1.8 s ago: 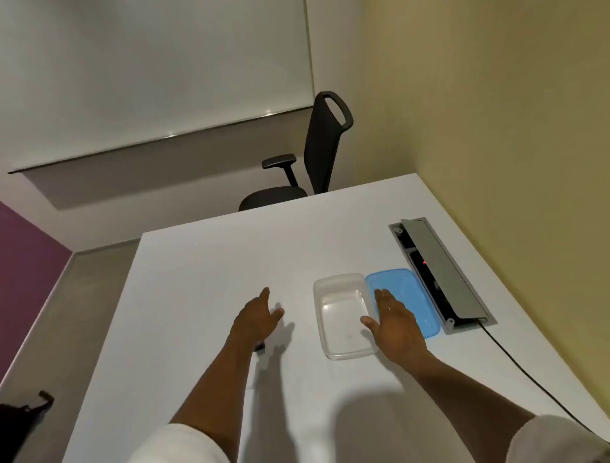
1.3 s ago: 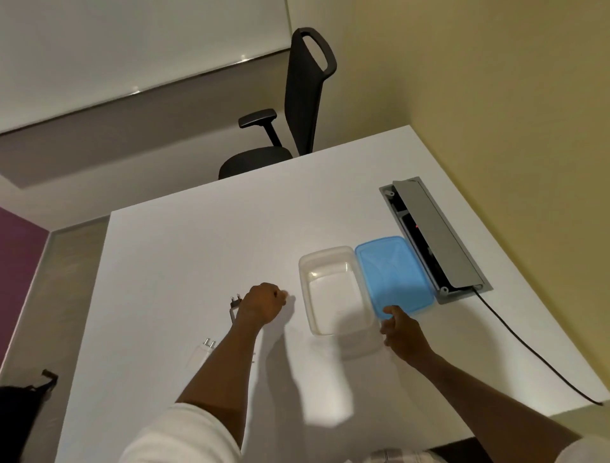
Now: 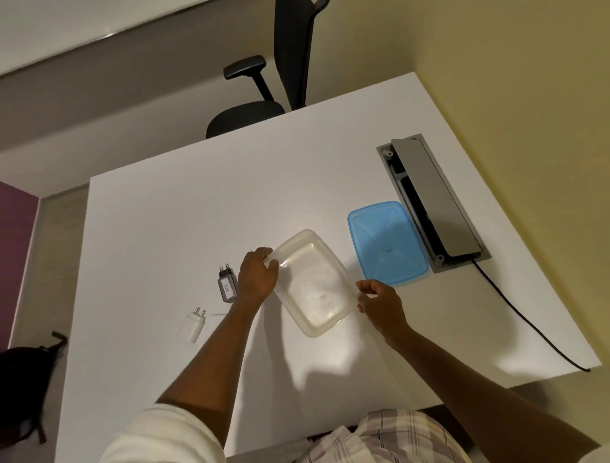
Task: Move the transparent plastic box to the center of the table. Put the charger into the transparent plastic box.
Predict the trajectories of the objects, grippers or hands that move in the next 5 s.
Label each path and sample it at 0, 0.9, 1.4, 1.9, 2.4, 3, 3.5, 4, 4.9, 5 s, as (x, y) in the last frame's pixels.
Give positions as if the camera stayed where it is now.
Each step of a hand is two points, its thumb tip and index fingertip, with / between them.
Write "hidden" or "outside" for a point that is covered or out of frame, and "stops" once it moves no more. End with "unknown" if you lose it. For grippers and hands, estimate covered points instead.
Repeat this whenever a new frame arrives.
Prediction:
transparent plastic box: (312, 283) (312, 301) stops
large white charger: hidden (222, 329) (222, 329) (222, 329) (215, 336) (230, 336) (214, 341) (291, 314) (286, 311) (286, 310)
left hand: (273, 262)/(270, 253) (272, 346)/(267, 328) (251, 361)/(252, 352) (234, 374)/(214, 355) (241, 370)/(217, 355) (245, 370)/(218, 356) (240, 372)/(218, 357) stops
right hand: (360, 294)/(358, 285) (349, 272)/(343, 261) (331, 273)/(325, 260) (217, 345)/(217, 327) (217, 346)/(212, 317) (213, 352)/(217, 325) (208, 365)/(198, 335) (284, 335)/(278, 303) (245, 312)/(236, 291) (220, 306)/(214, 284)

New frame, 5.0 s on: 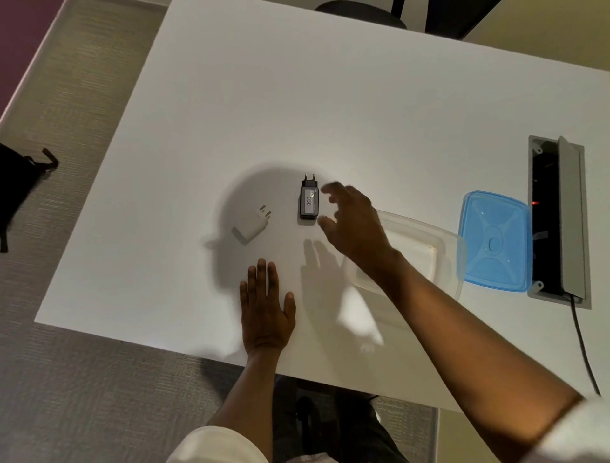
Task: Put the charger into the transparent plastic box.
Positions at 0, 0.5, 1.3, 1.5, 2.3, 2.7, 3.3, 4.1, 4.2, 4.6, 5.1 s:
black charger: (309, 199) (304, 197) (407, 255) (405, 263) (388, 264) stops
small white charger: (251, 223) (251, 223) (251, 223) (251, 223) (251, 223) (251, 223) (255, 221) (273, 258) (282, 265) (341, 268) (416, 271)
left hand: (286, 294)/(267, 265) (286, 294)/(266, 265) (285, 294)/(265, 265) (286, 292)/(266, 264) (286, 293)/(266, 265) (255, 290)/(239, 260) (231, 279)/(211, 252) (228, 280)/(208, 252) (228, 279)/(210, 252) (289, 288)/(276, 260) (358, 247)/(346, 216)
right hand: (323, 219)/(325, 192) (302, 215)/(311, 189) (391, 269)/(413, 247) (392, 277)/(408, 259) (408, 270)/(411, 251) (409, 252)/(406, 240) (226, 223)/(264, 204) (280, 276)/(269, 241) (283, 284)/(274, 246) (348, 296)/(354, 247) (415, 282)/(414, 246)

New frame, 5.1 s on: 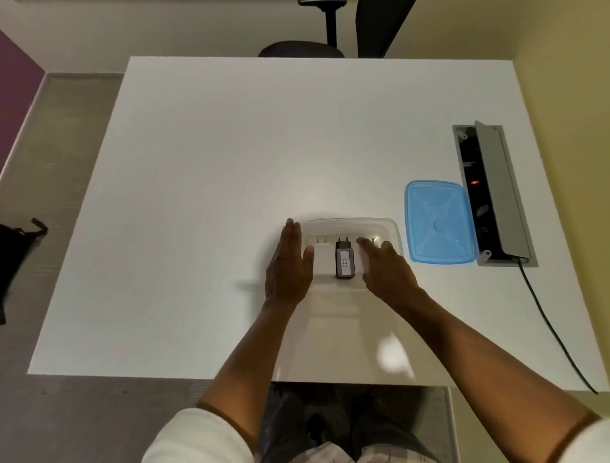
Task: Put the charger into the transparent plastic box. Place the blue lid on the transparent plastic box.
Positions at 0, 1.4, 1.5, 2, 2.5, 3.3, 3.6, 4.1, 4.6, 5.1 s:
blue plastic lid: (440, 222) (440, 222) (440, 222) (440, 225) (436, 224) (413, 188) (394, 205) (360, 248) (352, 252) (349, 251)
left hand: (308, 247)/(294, 223) (369, 201)/(360, 174) (384, 193)/(379, 170) (425, 188)/(410, 187) (434, 184)/(418, 185) (382, 140)/(368, 158) (349, 165)/(346, 170) (328, 233)/(318, 213) (324, 257)/(307, 227) (332, 242)/(304, 219)
right hand: (366, 270)/(360, 238) (452, 240)/(456, 230) (464, 247)/(466, 241) (479, 269)/(476, 267) (479, 254)/(477, 254) (466, 218)/(460, 226) (451, 236)/(445, 241) (398, 274)/(407, 257) (384, 288)/(393, 270) (395, 255)/(407, 238)

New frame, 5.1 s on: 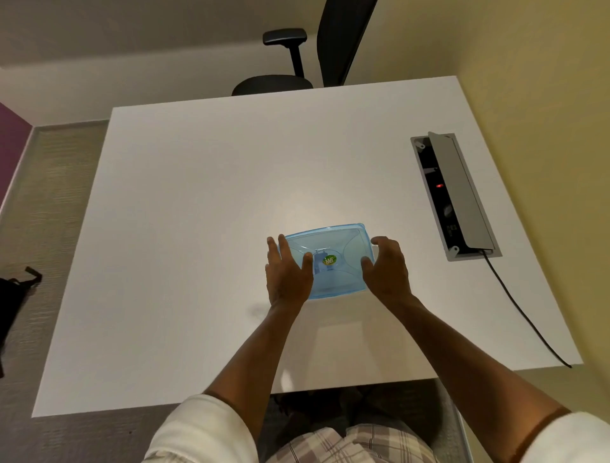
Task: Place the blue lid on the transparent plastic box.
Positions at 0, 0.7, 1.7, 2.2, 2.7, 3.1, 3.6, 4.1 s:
left hand: (308, 255)/(281, 237) (303, 253)/(279, 236) (314, 260)/(289, 238) (311, 259)/(285, 234) (308, 258)/(282, 236) (306, 259)/(280, 238) (315, 261)/(297, 237) (317, 260)/(297, 233)
right hand: (366, 260)/(374, 243) (364, 256)/(370, 239) (360, 261)/(365, 243) (343, 250)/(354, 232) (350, 246)/(361, 228) (346, 246)/(356, 227) (348, 250)/(360, 223) (348, 249)/(360, 223)

